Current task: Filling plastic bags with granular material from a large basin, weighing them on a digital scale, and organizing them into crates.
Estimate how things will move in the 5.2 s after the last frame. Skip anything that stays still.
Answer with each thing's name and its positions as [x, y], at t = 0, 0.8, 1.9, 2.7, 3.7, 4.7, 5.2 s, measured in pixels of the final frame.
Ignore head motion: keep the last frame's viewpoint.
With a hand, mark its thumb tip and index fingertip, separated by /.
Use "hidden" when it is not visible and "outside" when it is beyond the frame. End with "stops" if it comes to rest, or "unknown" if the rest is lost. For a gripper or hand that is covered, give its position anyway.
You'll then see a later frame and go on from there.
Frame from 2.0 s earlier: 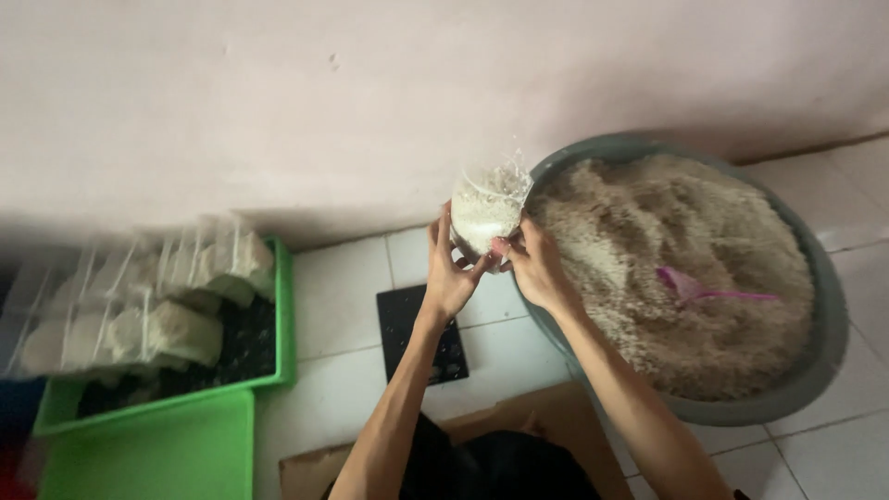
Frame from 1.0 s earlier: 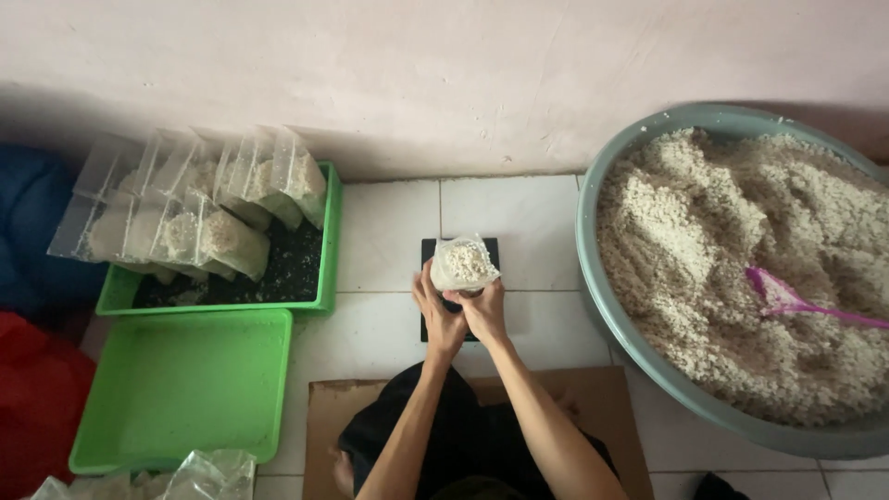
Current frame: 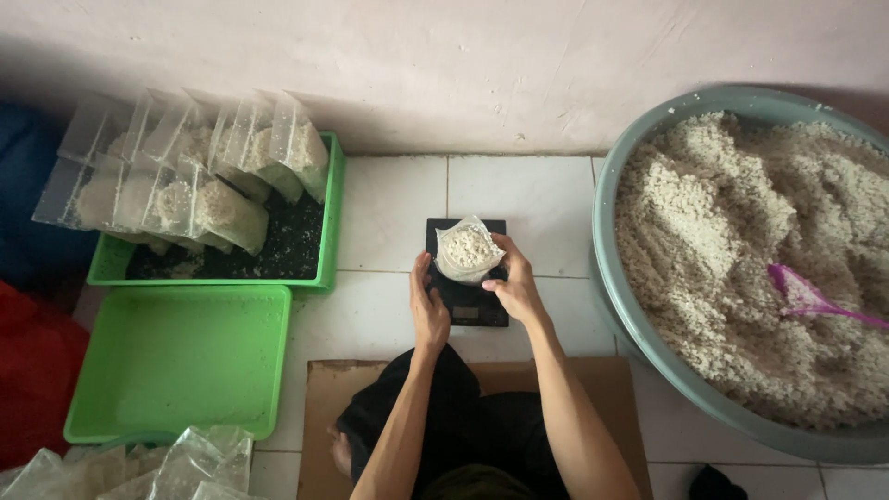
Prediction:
left hand: [436, 294]/[422, 253] [431, 287]/[415, 263] [468, 289]/[436, 251] [470, 282]/[434, 258] [467, 284]/[433, 261] [437, 281]/[424, 262] [440, 282]/[428, 265]
right hand: [478, 287]/[487, 236] [678, 233]/[684, 216] [495, 221]/[488, 222] [495, 240]/[506, 238] [496, 249]/[468, 241] [746, 212]/[729, 223] [737, 206]/[738, 216]

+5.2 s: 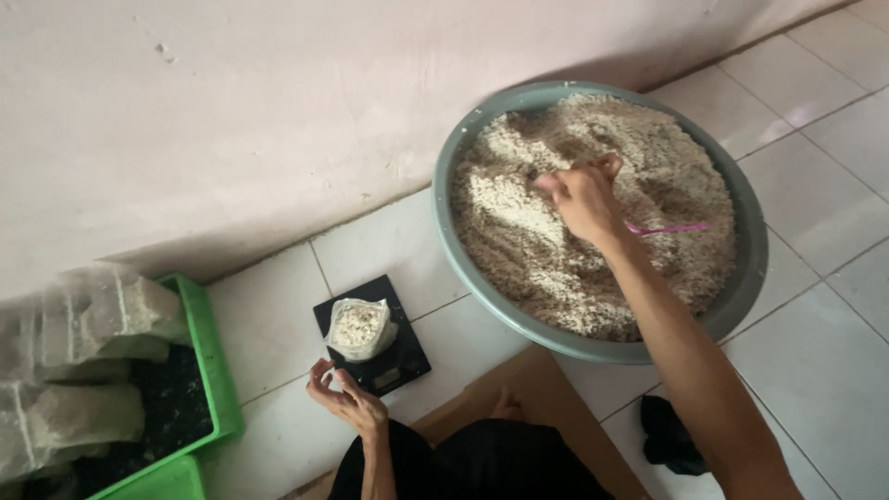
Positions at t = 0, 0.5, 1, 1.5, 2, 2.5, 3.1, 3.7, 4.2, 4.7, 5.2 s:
clear plastic bag of white granules: [361, 329] [361, 329] [361, 329] [354, 339] [379, 310] [485, 218] [485, 219] [464, 230] [444, 251] [363, 313] [359, 325]
left hand: [337, 373]/[321, 363] [339, 373]/[329, 358] [351, 370]/[335, 354] [351, 372]/[334, 357] [329, 379]/[302, 377] [348, 368]/[327, 360] [351, 370]/[332, 360] [350, 368]/[331, 358] [353, 369]/[335, 360] [369, 364]/[329, 338] [357, 368]/[326, 339]
right hand: [543, 192]/[549, 198] [483, 271]/[462, 219] [368, 377]/[370, 311] [353, 381]/[355, 307] [356, 347]/[378, 310] [468, 234]/[477, 226] [476, 225]/[471, 213] [457, 233]/[457, 222] [411, 281]/[424, 254] [349, 348]/[371, 310] [360, 375]/[365, 312]

